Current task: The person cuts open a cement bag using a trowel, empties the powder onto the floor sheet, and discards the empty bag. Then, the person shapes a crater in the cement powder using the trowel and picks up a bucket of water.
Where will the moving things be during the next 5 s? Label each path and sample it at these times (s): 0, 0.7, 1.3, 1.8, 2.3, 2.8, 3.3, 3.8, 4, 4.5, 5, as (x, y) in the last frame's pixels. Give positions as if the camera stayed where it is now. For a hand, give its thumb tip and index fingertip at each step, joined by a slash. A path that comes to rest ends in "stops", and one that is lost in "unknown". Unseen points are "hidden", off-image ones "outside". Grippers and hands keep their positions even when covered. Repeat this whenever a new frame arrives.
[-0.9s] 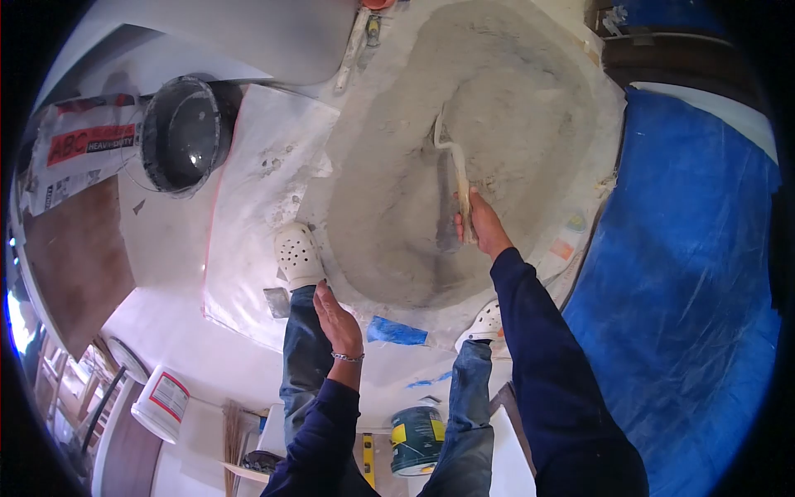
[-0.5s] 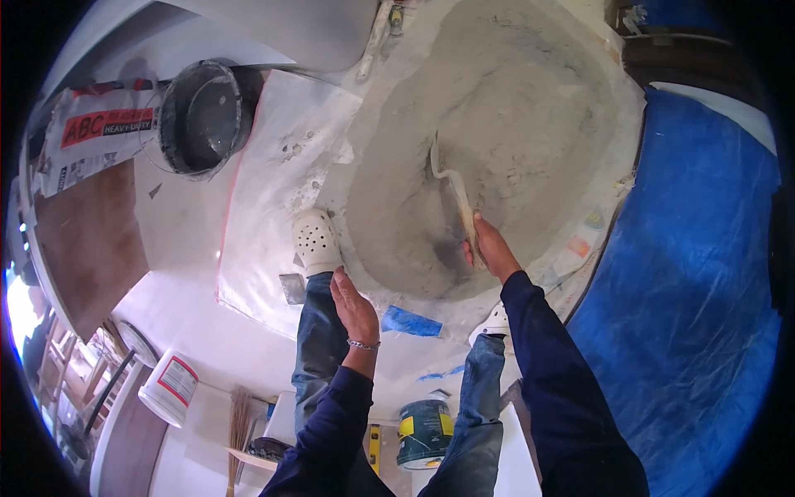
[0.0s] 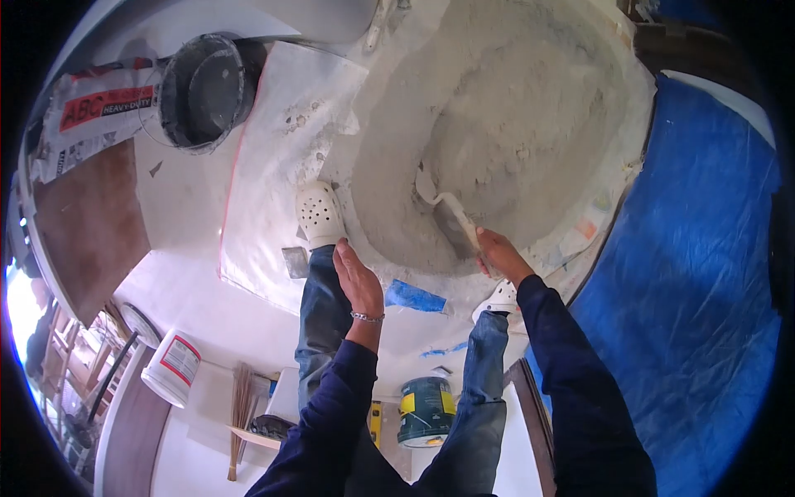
wooden-handled metal trowel: (448, 203) (462, 240) (487, 249) (526, 235) (569, 202) (592, 161) (613, 87) (606, 91) (582, 79) (523, 80) (464, 165)
left hand: (342, 247)/(345, 239) (334, 241)/(338, 236) (330, 239)/(335, 232) (330, 239)/(336, 233) (334, 237)/(338, 231) (343, 229)/(343, 227) (342, 233)/(345, 228) (346, 233)/(348, 228) (345, 234)/(346, 229) (346, 241)/(348, 231) (354, 236)/(354, 228)
right hand: (480, 229)/(472, 244) (498, 248)/(502, 252) (523, 252)/(530, 254) (547, 239)/(558, 238) (591, 202)/(600, 202) (613, 151)/(615, 149) (636, 92)/(638, 93) (614, 116)/(604, 119) (579, 96)/(570, 94) (535, 97)/(513, 102) (491, 188)/(469, 201)

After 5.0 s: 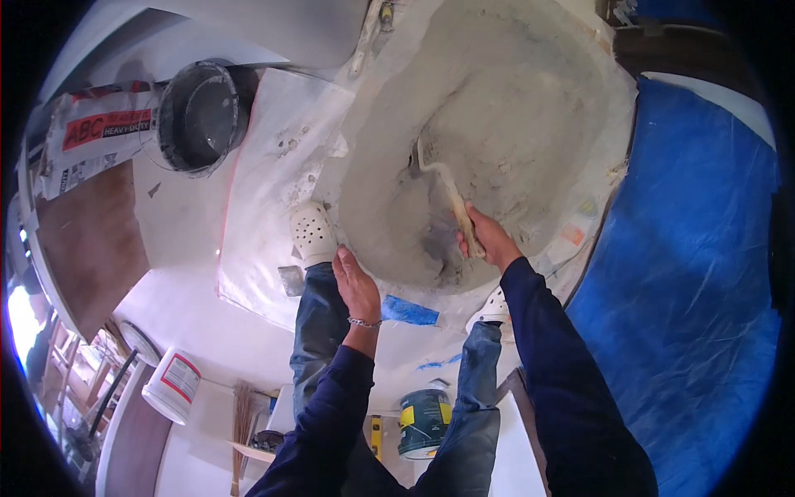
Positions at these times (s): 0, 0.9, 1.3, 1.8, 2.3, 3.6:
wooden-handled metal trowel: (446, 181) (495, 264) (557, 215) (554, 202) (536, 241) (536, 246)
left hand: (344, 253)/(345, 246) (364, 245)/(360, 238) (358, 247)/(358, 239) (359, 247)/(361, 242) (349, 241)/(349, 238) (158, 142)/(162, 150)
right hand: (473, 202)/(453, 216) (516, 265)/(526, 266) (582, 219)/(581, 220) (558, 233)/(560, 244) (539, 275)/(546, 272) (527, 281)/(531, 281)

